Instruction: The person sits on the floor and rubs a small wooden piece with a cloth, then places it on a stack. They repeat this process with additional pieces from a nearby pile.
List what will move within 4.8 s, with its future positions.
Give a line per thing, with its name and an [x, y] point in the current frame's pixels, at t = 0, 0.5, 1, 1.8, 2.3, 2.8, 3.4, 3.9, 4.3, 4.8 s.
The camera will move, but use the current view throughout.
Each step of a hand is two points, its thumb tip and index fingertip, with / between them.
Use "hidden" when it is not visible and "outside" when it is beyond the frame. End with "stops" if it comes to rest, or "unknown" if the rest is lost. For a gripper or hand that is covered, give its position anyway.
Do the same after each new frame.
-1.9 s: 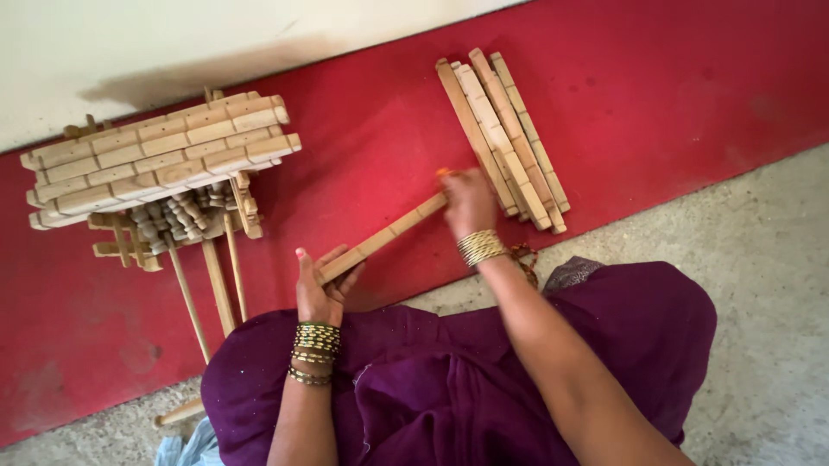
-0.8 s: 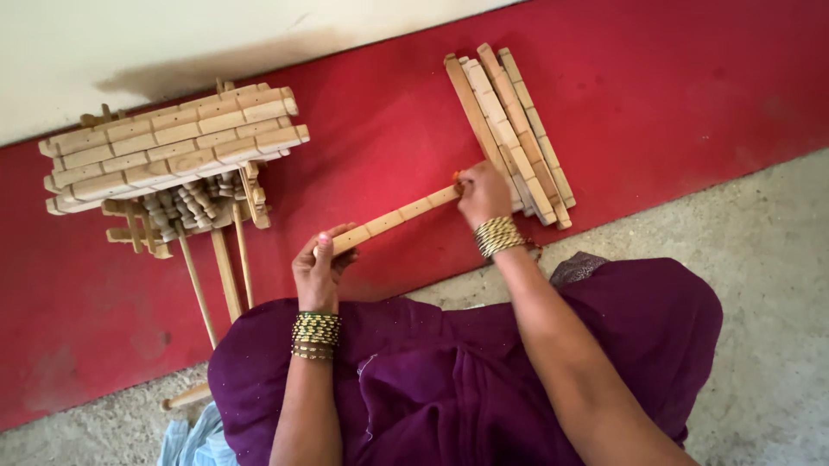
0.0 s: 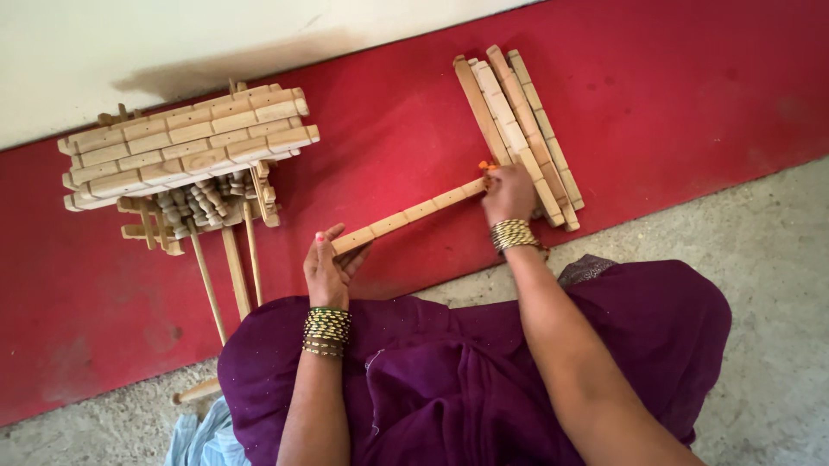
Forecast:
orange patterned rag: [488, 172] [355, 233] [482, 160] [469, 178] [339, 226] [475, 179] [391, 196] [427, 198] [451, 199] [452, 194]
left hand: [316, 234]/[343, 227] [316, 239]/[345, 231] [341, 238]/[342, 219] [325, 234]/[332, 218] [323, 238]/[330, 228] [326, 235]/[334, 221] stops
right hand: [493, 171]/[486, 173] [372, 246]/[360, 243] [493, 165]/[501, 147] [482, 177]/[478, 177] [362, 242]/[354, 233] [486, 176]/[484, 166] [397, 214]/[390, 211] [446, 196]/[439, 193] [477, 189]/[470, 187] [381, 231]/[367, 218]

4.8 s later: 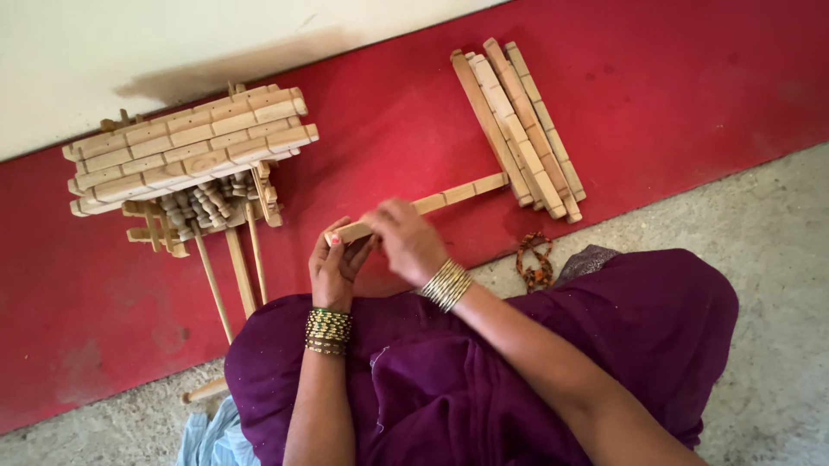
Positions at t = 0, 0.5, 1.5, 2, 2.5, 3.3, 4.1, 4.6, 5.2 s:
orange patterned rag: [454, 190] [455, 185] [472, 173] [482, 175] [491, 176] [447, 185] [474, 180] hidden hidden
right hand: [384, 228]/[369, 215] [464, 178]/[461, 165] [481, 184]/[482, 150] [372, 237]/[362, 225] [498, 170]/[489, 162] [452, 180]/[446, 172] [483, 182]/[477, 177] [391, 236]/[377, 228] [382, 235]/[375, 229]

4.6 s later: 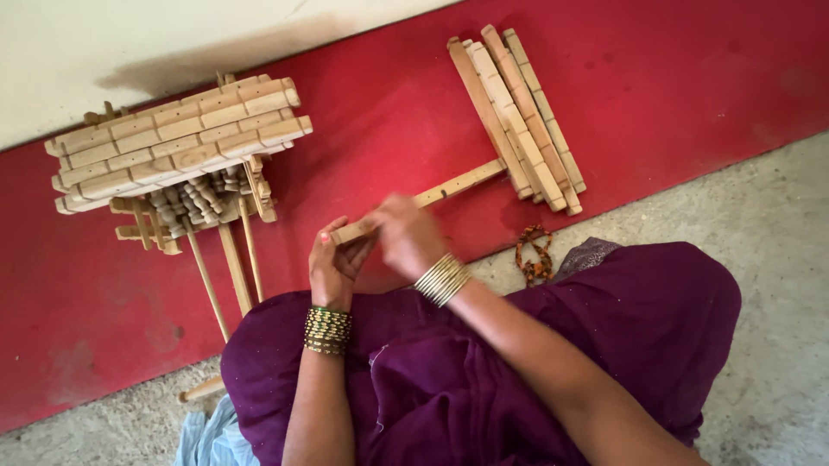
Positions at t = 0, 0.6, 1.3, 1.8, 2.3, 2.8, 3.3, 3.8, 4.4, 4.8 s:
grooved wooden slat: [418, 202] [413, 197] [409, 200] [417, 205] [426, 213] [425, 204] [420, 195] [435, 180] [442, 195] [447, 191]
orange patterned rag: hidden hidden [470, 167] [476, 170] [481, 172] [448, 182] [393, 200] [444, 161] [488, 145] [365, 239]
left hand: [321, 232]/[345, 221] [319, 232]/[340, 217] [330, 228]/[339, 212] [337, 233]/[344, 207] [362, 230]/[378, 221] [343, 222]/[372, 223] [321, 231]/[356, 225] [336, 235]/[379, 219] [341, 231]/[384, 219] [355, 245]/[384, 222]
right hand: [388, 229]/[374, 222] [379, 229]/[372, 222] [477, 167]/[472, 165] [371, 229]/[356, 221] [489, 172]/[483, 164] [451, 177]/[446, 172] [414, 210]/[391, 201] [463, 174]/[446, 159] [488, 137]/[485, 126] [370, 251]/[364, 243]

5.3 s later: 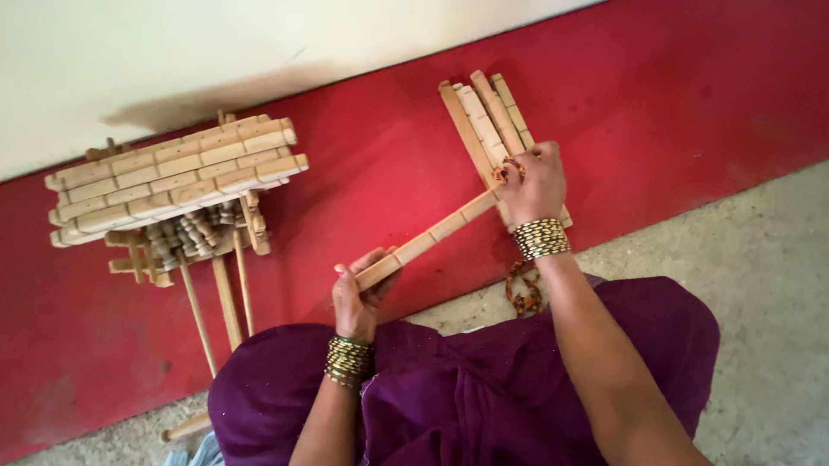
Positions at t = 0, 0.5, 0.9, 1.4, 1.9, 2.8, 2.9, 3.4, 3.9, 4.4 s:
grooved wooden slat: [438, 233] [430, 219] [430, 219] [420, 214] [415, 222] [426, 223] [422, 220] [438, 232] [404, 245] [410, 254]
orange patterned rag: [509, 172] hidden hidden hidden hidden [354, 292] [369, 269] [519, 154] [490, 185] [455, 214]
left hand: [336, 266]/[380, 252] [333, 266]/[374, 253] [329, 267]/[372, 253] [334, 267]/[371, 256] [335, 263]/[370, 257] [324, 275]/[366, 267] [326, 268]/[370, 262] [348, 270]/[375, 271] [325, 268]/[332, 258] [323, 261]/[342, 262]
right hand: [498, 165]/[505, 162] [392, 257]/[379, 252] [452, 188]/[454, 189] [411, 233]/[393, 228] [379, 281]/[362, 272] [360, 298]/[352, 293] [374, 282]/[365, 277] [519, 155]/[519, 148] [491, 181]/[491, 171] [455, 210]/[446, 209]

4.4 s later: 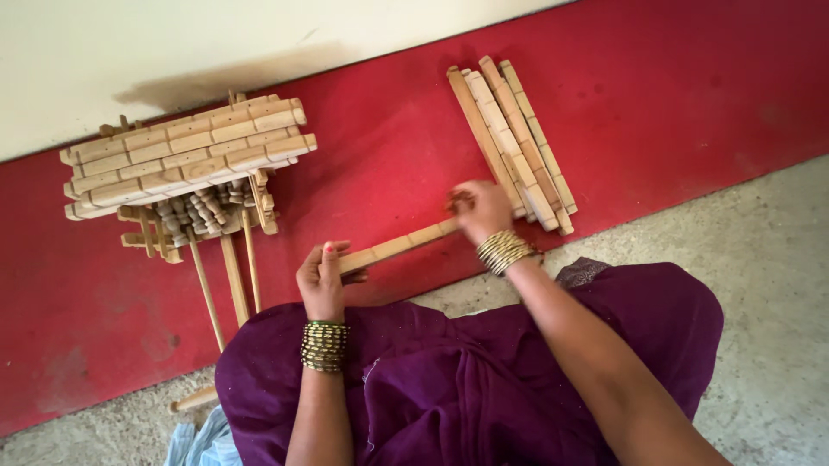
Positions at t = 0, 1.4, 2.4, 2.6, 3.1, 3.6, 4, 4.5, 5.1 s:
grooved wooden slat: [414, 239] [414, 234] [433, 229] [426, 223] [423, 213] [438, 199] [434, 201] [432, 190] [434, 199]
orange patterned rag: [460, 202] [459, 206] [465, 207] [400, 231] [470, 175] [359, 252] [505, 154] [349, 260] [532, 146]
left hand: [329, 245]/[348, 246] [333, 248]/[347, 237] [352, 235]/[383, 237] [332, 240]/[369, 238] [326, 240]/[369, 228] [327, 236]/[372, 226] [337, 240]/[374, 230] [317, 238]/[364, 221] [330, 238]/[356, 221]
right hand: [460, 198]/[451, 196] [464, 205]/[463, 202] [469, 206]/[467, 198] [409, 235]/[397, 224] [477, 177]/[460, 170] [375, 266]/[359, 258] [517, 151]/[512, 137] [363, 266]/[352, 255] [537, 150]/[532, 141]

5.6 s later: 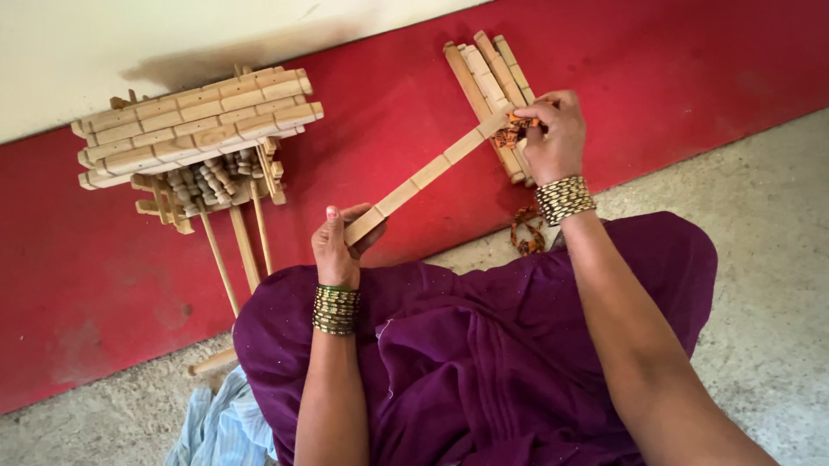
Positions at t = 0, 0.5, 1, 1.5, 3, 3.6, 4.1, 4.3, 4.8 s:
grooved wooden slat: [435, 168] [426, 177] [440, 187] [438, 176] [428, 179] [437, 180] [431, 174] [425, 177] [430, 150]
orange patterned rag: [514, 128] [361, 235] [507, 132] [376, 217] [396, 199] [518, 128] [369, 220] [451, 141] [532, 90]
left hand: [330, 208]/[366, 209] [330, 219]/[369, 213] [340, 212]/[379, 207] [336, 219]/[367, 208] [331, 222]/[368, 217] [328, 212]/[372, 206] [322, 214]/[361, 208] [317, 219]/[356, 212] [315, 168]/[337, 166]
right hand: [532, 123]/[519, 114] [360, 249]/[353, 233] [520, 125]/[509, 114] [379, 223]/[366, 218] [403, 203]/[393, 198] [524, 109]/[517, 104] [373, 229]/[359, 222] [464, 143]/[448, 138] [538, 86]/[526, 78]

